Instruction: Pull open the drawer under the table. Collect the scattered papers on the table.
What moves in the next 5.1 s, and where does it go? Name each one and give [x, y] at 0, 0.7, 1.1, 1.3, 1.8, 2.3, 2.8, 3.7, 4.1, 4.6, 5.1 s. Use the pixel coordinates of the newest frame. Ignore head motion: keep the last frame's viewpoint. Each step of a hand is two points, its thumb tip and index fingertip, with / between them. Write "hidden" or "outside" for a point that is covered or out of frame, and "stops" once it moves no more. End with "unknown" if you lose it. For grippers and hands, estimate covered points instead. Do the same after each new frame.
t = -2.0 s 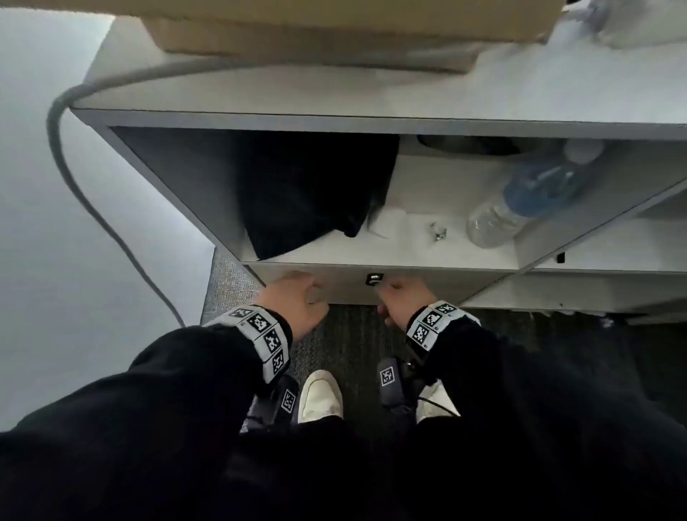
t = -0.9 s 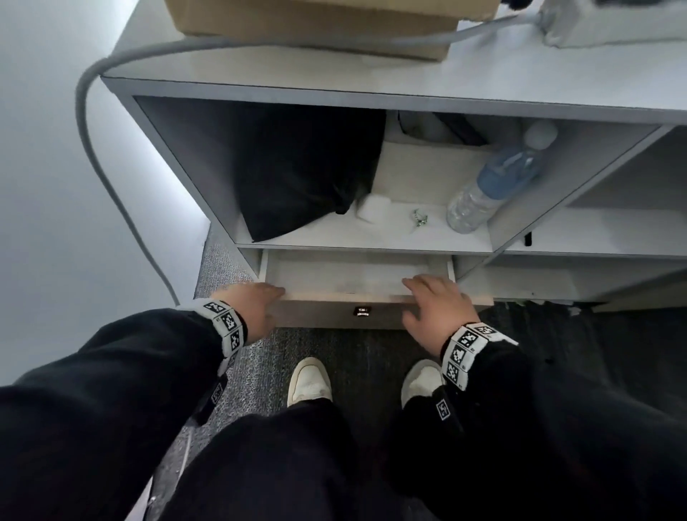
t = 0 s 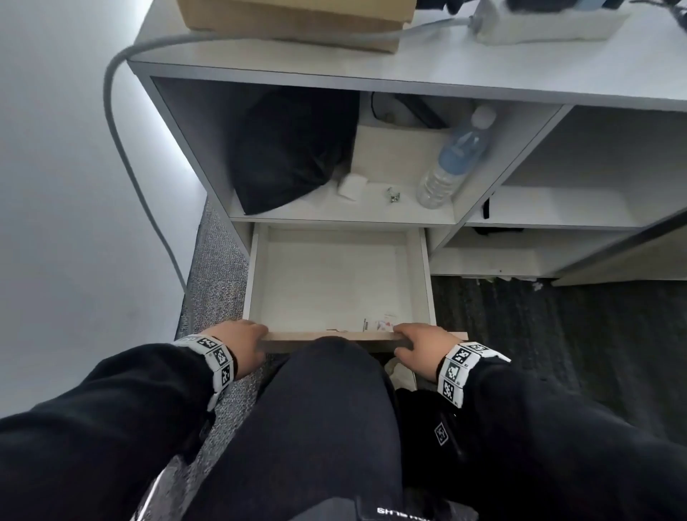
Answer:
white wooden drawer: [341, 288] [372, 292] hidden hidden hidden hidden hidden hidden hidden hidden hidden
left hand: [260, 349]/[262, 340] [449, 310]/[449, 298] outside unknown
right hand: [396, 346]/[392, 326] outside/[667, 393] outside unknown

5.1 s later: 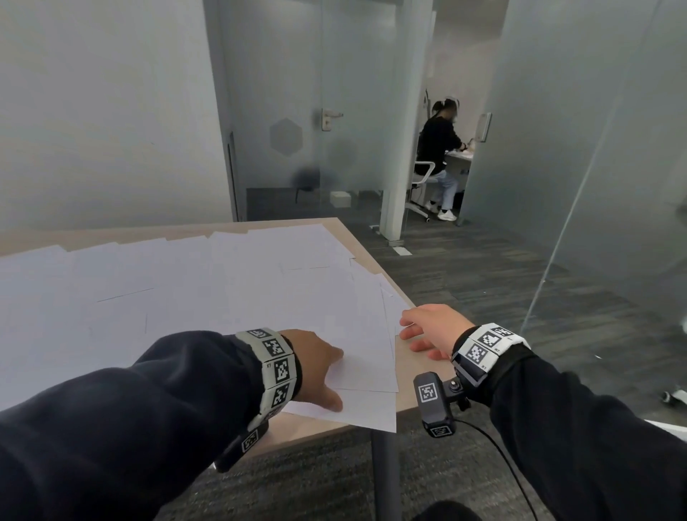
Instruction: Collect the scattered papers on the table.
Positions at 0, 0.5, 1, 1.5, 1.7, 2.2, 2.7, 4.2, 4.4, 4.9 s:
stack of white paper sheets: [343, 360] [347, 362] [342, 374] [336, 370] [340, 353] [361, 367] [370, 403] [327, 287] [332, 283] [324, 285]
left hand: [344, 402]/[336, 353] [346, 402]/[314, 379] [339, 404]/[312, 389] [321, 418]/[320, 417] [310, 388]/[309, 403] [353, 408]/[353, 404] [333, 453]/[316, 385] [251, 332]/[249, 318] [265, 343]/[266, 338] [267, 358]/[275, 362]
right hand: [405, 316]/[401, 324] [404, 316]/[401, 324] [401, 327]/[397, 336] [415, 352]/[408, 363] [417, 368]/[408, 385] [398, 361]/[397, 366] [414, 387]/[412, 385] [369, 332]/[368, 315] [369, 339]/[368, 322] [360, 348]/[356, 345]

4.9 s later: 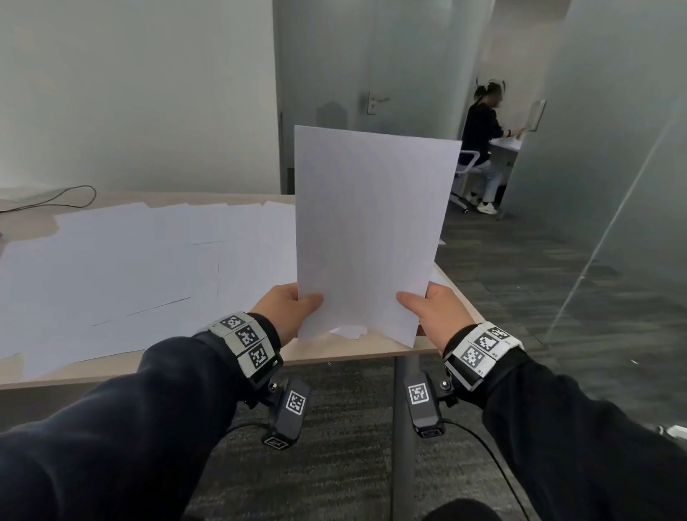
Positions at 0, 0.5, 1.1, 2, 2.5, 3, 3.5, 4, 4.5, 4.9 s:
stack of white paper sheets: [371, 236] [348, 197] [344, 176] [371, 239] [371, 221] [373, 224] [304, 242] [309, 246] [282, 257] [265, 252]
white paper sheet: hidden hidden hidden [276, 262] [279, 267] [272, 277] [282, 251] [278, 236] hidden hidden
white paper sheet: hidden hidden hidden hidden hidden hidden hidden hidden [136, 254] [148, 268]
left hand: [322, 290]/[329, 293] [311, 226]/[317, 227] [312, 204]/[315, 207] [274, 298]/[248, 260] [269, 295]/[243, 266] [262, 290]/[248, 271] [264, 254]/[259, 264] [281, 225]/[269, 237] [219, 296]/[185, 265] [203, 306]/[178, 278]
right hand: [397, 292]/[393, 289] [369, 224]/[363, 219] [370, 207]/[365, 200] [403, 251]/[398, 253] [391, 241]/[386, 245] [387, 245]/[384, 247] [333, 259]/[326, 260] [319, 239]/[310, 259] [297, 268]/[294, 266] [276, 258]/[277, 272]

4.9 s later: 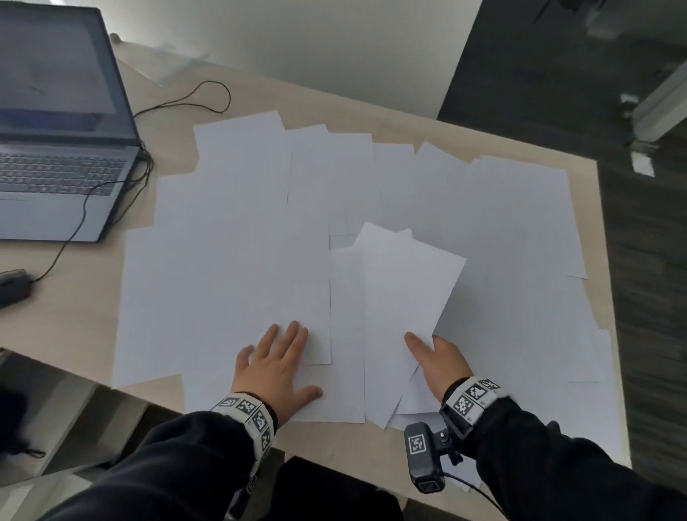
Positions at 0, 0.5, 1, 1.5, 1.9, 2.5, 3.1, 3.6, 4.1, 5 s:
stack of white paper sheets: [399, 312] [409, 323] [398, 337] [417, 305] [462, 230] [499, 300] [471, 300] [438, 272] [337, 278] [386, 237]
white paper sheet: [277, 306] [304, 317] [338, 334] hidden hidden hidden hidden hidden hidden hidden
left hand: [322, 380]/[303, 322] [342, 387]/[333, 334] [332, 394]/[326, 339] [361, 310]/[315, 266] [375, 272]/[374, 252] [422, 290]/[434, 270] [404, 322]/[402, 292] [361, 309]/[373, 304] [275, 293]/[272, 292] [264, 235]/[227, 203]
right hand: [410, 333]/[406, 348] [410, 336]/[415, 365] [409, 347]/[409, 367] [451, 336]/[446, 335] [488, 320]/[495, 329] [534, 332]/[535, 323] [503, 333]/[500, 339] [456, 319]/[457, 330] [375, 296]/[371, 295] [411, 259]/[406, 257]

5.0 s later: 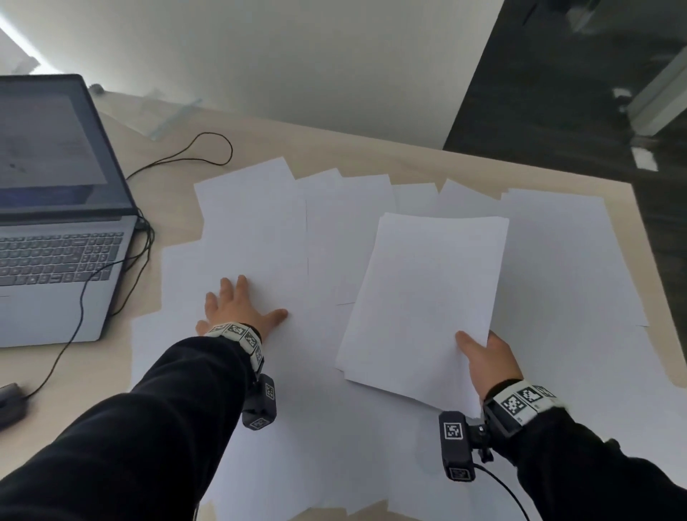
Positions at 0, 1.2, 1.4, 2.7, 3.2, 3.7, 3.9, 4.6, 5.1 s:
stack of white paper sheets: [427, 306] [449, 287] [454, 287] [503, 305] [474, 310] [445, 332] [446, 329] [465, 337] [469, 337]
white paper sheet: [260, 247] [264, 245] [264, 251] [371, 244] [396, 231] [422, 325] hidden hidden hidden
white paper sheet: hidden hidden hidden hidden hidden hidden hidden [336, 339] [346, 328]
left hand: [286, 311]/[241, 277] [269, 302]/[235, 273] [243, 310]/[228, 274] [349, 299]/[374, 269] [383, 276]/[382, 266] [412, 390]/[420, 347] [396, 397]/[396, 328] [338, 372]/[305, 310] [310, 355]/[287, 325]
right hand: [460, 332]/[454, 330] [478, 313]/[475, 314] [478, 313]/[477, 316] [529, 333]/[524, 332] [504, 330]/[500, 327] [474, 355]/[467, 354] [478, 361]/[473, 357] [503, 367]/[498, 360] [503, 368]/[497, 361]

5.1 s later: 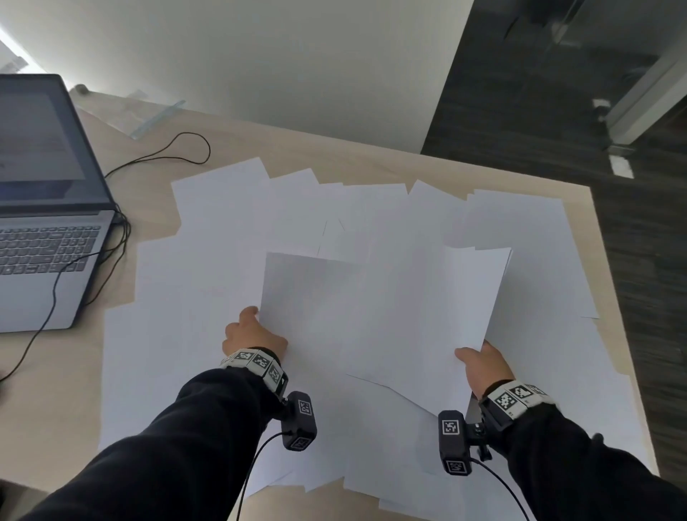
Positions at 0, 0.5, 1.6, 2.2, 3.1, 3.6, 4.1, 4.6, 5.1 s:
stack of white paper sheets: [429, 325] [435, 304] [408, 292] [399, 286] [342, 297] [407, 300] [429, 342] [456, 390] [512, 402]
white paper sheet: [313, 317] [228, 281] hidden hidden hidden hidden hidden hidden hidden
white paper sheet: hidden hidden [270, 259] [275, 250] [323, 308] hidden hidden hidden hidden
white paper sheet: hidden hidden hidden hidden hidden [236, 421] [226, 441] [233, 451] [331, 396]
left hand: [276, 341]/[256, 313] [183, 302]/[181, 304] [290, 306]/[250, 260] [260, 275]/[240, 258] [339, 332]/[357, 302] [257, 366]/[217, 333] [254, 375]/[228, 355] [244, 377]/[232, 370] [293, 327]/[299, 323]
right hand: [459, 353]/[454, 348] [459, 334]/[456, 322] [437, 301]/[433, 306] [424, 296]/[420, 298] [363, 292]/[359, 304] [436, 315]/[437, 316] [454, 359]/[455, 358] [488, 421]/[488, 421] [565, 431]/[558, 429]

